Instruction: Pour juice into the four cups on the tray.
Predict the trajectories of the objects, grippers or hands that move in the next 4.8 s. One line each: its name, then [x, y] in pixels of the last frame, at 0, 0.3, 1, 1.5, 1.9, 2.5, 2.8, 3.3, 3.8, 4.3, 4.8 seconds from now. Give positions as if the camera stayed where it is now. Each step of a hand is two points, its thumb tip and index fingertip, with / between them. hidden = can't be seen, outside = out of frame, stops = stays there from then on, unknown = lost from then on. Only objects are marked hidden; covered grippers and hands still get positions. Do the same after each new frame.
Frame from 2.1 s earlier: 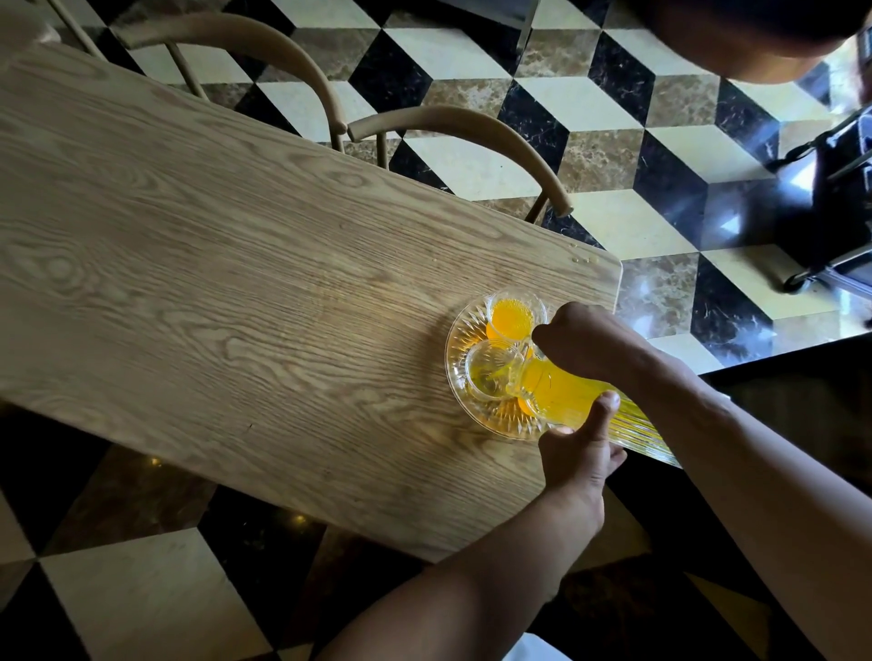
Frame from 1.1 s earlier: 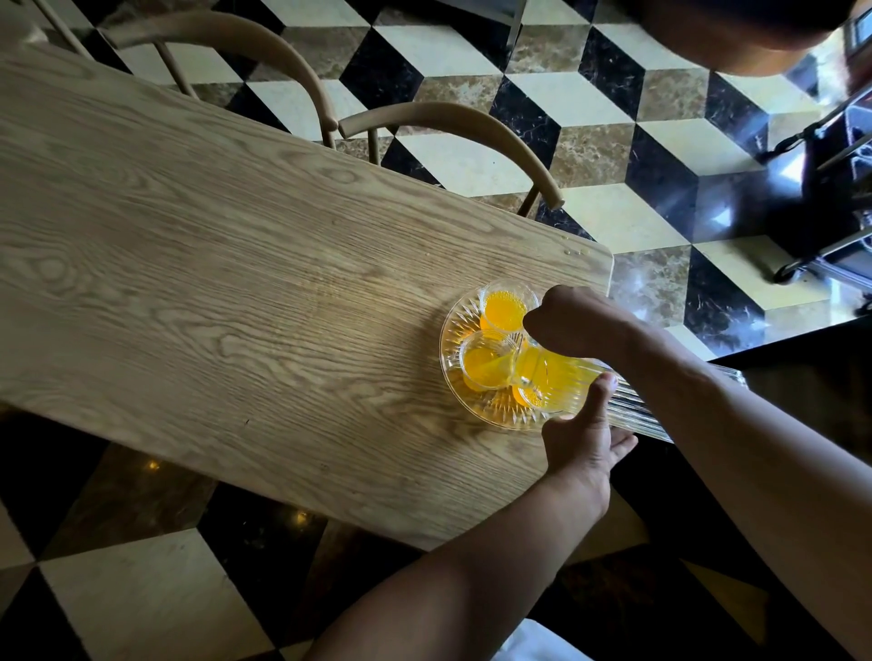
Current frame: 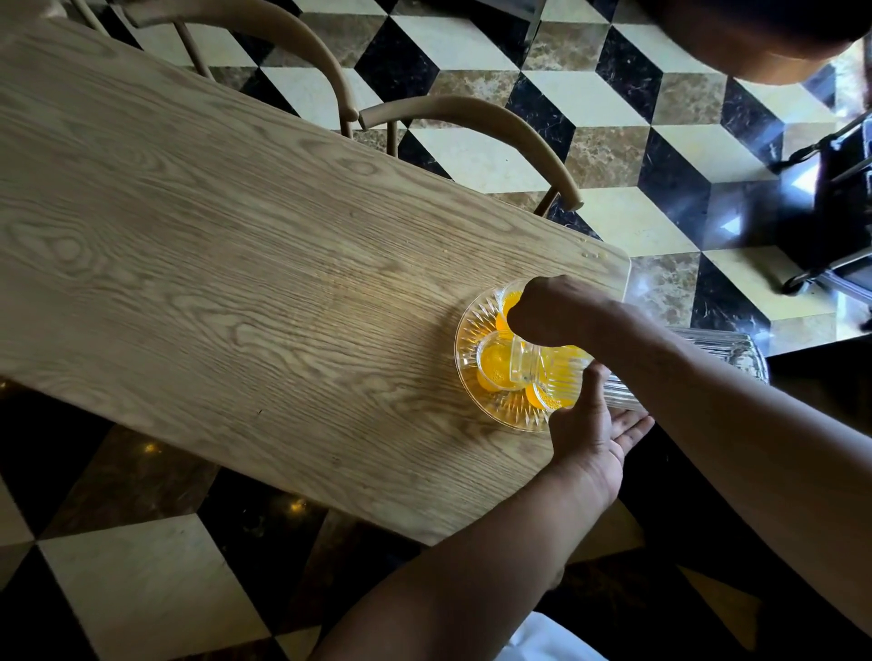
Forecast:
ribbed glass pitcher: [627, 373] [633, 371] [619, 394] [605, 421] [476, 387] [388, 274] [404, 252] [411, 234] [411, 236] [408, 237] [405, 240]
left hand: [625, 351]/[619, 389] [623, 359]/[613, 392] [637, 370]/[617, 407] [626, 400]/[559, 420] [499, 414]/[453, 384] [398, 341]/[372, 279] [382, 314]/[386, 251] [391, 286]/[405, 234] [390, 287]/[405, 236] [387, 291]/[408, 226] [361, 297]/[360, 200]
right hand: [525, 308]/[538, 323] [527, 315]/[537, 329] [545, 303]/[560, 320] [592, 295]/[603, 329] [513, 274]/[522, 317] [405, 257]/[377, 287] [407, 267]/[385, 285] [397, 262]/[388, 258] [395, 265]/[391, 258] [389, 263]/[389, 259] [391, 283]/[412, 263]

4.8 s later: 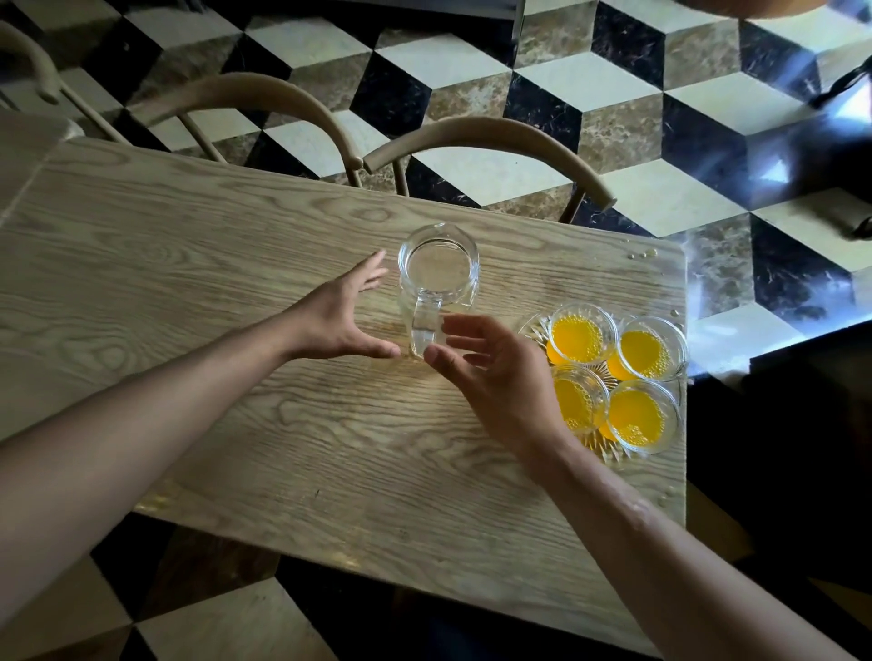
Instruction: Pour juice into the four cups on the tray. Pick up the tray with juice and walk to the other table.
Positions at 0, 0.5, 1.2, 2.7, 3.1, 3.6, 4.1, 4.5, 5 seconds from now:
round glass tray: [594, 384] [594, 384] [594, 384] [585, 387] [583, 386] [582, 385] [592, 392] [596, 412] [588, 469]
clear plastic cup: [579, 337] [579, 337] [579, 337] [566, 335] [565, 336] [565, 336] [572, 340] [569, 356] [540, 423]
clear plastic cup: [649, 350] [649, 350] [649, 350] [634, 354] [634, 354] [633, 355] [643, 358] [644, 362] [619, 395]
clear plastic cup: [575, 401] [575, 401] [575, 401] [549, 406] [547, 408] [545, 408] [554, 416] [557, 439] [553, 515]
clear plastic cup: [639, 416] [639, 416] [639, 416] [625, 424] [624, 425] [624, 427] [635, 435] [649, 448] [651, 496]
left hand: [399, 359]/[380, 254] [379, 330]/[360, 269] [581, 405]/[554, 356] [510, 358]/[502, 351] [505, 360]/[500, 351] [501, 364]/[505, 357] [505, 371]/[516, 364] [500, 399]/[515, 396] [485, 491]/[488, 483]
right hand: [430, 349]/[448, 318] [555, 345]/[569, 314] [784, 414]/[787, 384] [666, 394]/[668, 396] [661, 394]/[663, 404] [662, 395]/[662, 403] [676, 400]/[678, 408] [686, 409]/[687, 417] [676, 445]/[679, 448]

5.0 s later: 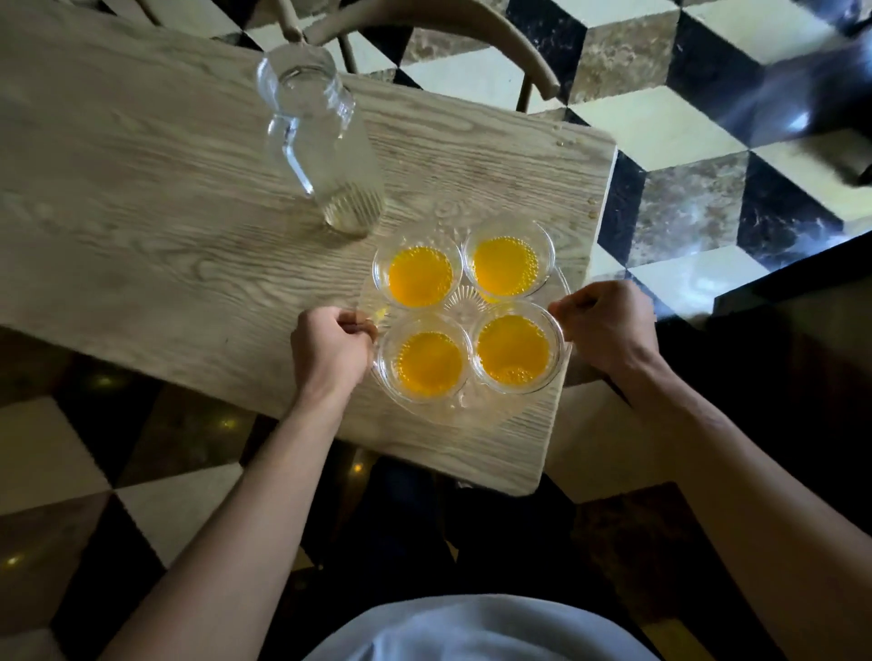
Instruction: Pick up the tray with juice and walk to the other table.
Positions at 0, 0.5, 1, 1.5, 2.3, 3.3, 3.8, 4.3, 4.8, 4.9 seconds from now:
round glass tray: [465, 322] [381, 378] [262, 433] [90, 490] outside outside outside outside outside outside
clear plastic cup: [418, 271] [315, 346] [175, 420] outside outside outside outside outside outside outside
clear plastic cup: [508, 260] [401, 304] [249, 354] [40, 418] outside outside outside outside outside outside
clear plastic cup: [426, 360] [361, 433] [253, 487] [87, 551] outside outside outside outside outside outside
clear plastic cup: [516, 348] [441, 389] [310, 427] [119, 478] outside outside outside outside outside outside
left hand: [367, 335]/[369, 327] [289, 434]/[289, 427] [157, 532]/[159, 507] outside outside outside outside outside outside outside
right hand: [550, 305]/[554, 309] [465, 332]/[471, 337] [326, 366]/[329, 367] [147, 400]/[148, 405] outside outside outside outside outside outside

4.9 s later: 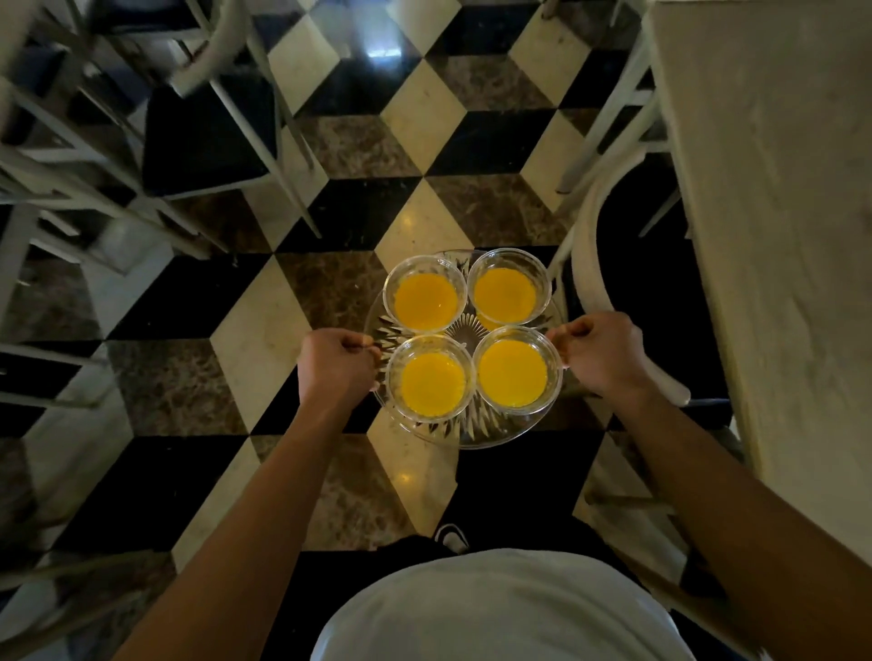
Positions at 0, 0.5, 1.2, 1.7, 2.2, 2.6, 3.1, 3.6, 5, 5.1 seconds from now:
round glass tray: [465, 349] [473, 223] [459, 88] [459, 25] outside outside outside outside outside outside
clear plastic cup: [425, 296] [433, 177] [435, 52] outside outside outside outside outside outside outside
clear plastic cup: [508, 289] [507, 167] [496, 43] outside outside outside outside outside outside outside
clear plastic cup: [431, 379] [441, 250] [434, 112] [434, 44] outside outside outside outside outside outside
clear plastic cup: [516, 371] [517, 238] [497, 102] [492, 36] outside outside outside outside outside outside
left hand: [373, 349]/[376, 348] [393, 230]/[397, 223] [387, 88]/[393, 84] [395, 29]/[399, 17] outside outside outside outside outside outside
right hand: [550, 329]/[549, 339] [548, 196]/[549, 205] [521, 78]/[523, 89] [516, 11]/[518, 11] outside outside outside outside outside outside

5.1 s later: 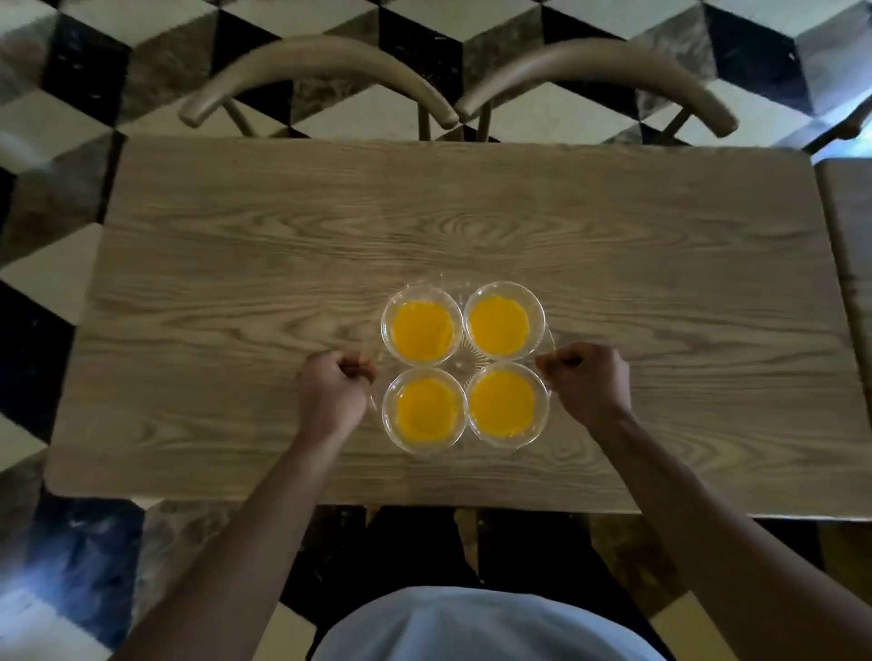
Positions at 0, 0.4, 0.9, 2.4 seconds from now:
round glass tray: [461, 363] [452, 346] [452, 336] [451, 329]
clear plastic cup: [421, 326] [421, 308] [423, 301] [424, 292]
clear plastic cup: [503, 322] [496, 311] [495, 304] [494, 297]
clear plastic cup: [425, 409] [417, 383] [416, 374] [416, 362]
clear plastic cup: [505, 403] [490, 386] [487, 377] [486, 368]
left hand: [364, 377]/[374, 364] [363, 348]/[372, 336] [364, 341]/[376, 328] [375, 319]/[370, 306]
right hand: [540, 357]/[542, 362] [529, 346]/[532, 355] [528, 340]/[529, 350] [524, 334]/[533, 340]

